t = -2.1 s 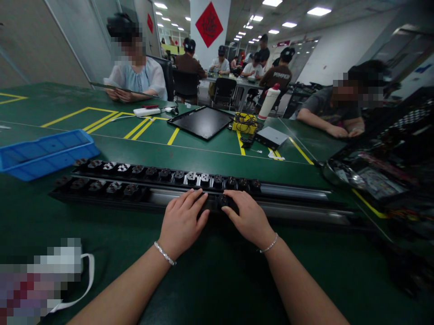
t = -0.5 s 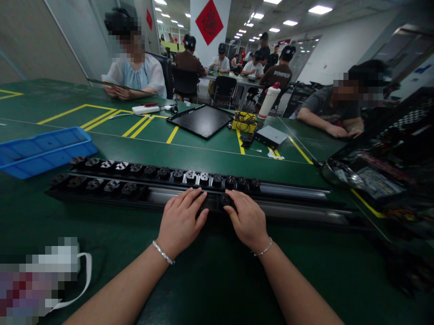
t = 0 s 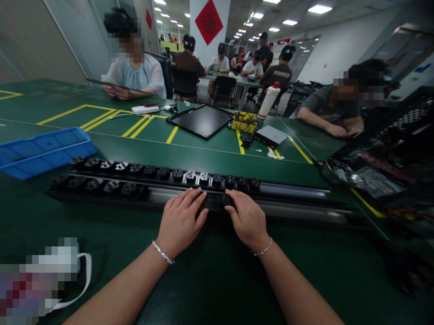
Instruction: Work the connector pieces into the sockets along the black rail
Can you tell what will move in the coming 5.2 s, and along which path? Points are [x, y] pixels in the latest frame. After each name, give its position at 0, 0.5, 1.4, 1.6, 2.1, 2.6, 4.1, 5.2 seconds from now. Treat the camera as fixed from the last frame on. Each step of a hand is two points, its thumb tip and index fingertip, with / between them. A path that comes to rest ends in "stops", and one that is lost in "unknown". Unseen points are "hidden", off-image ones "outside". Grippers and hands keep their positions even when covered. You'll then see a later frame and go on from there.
black connector piece: [227, 200] [228, 201] [229, 200] [229, 200] [230, 200] [231, 200] [233, 201] [236, 201]
right hand: [227, 205]/[226, 192] [229, 205]/[226, 191] [230, 205]/[227, 192] [230, 205]/[227, 192] [231, 205]/[228, 192] [233, 205]/[229, 193] [233, 207]/[231, 194] [236, 206]/[234, 192]

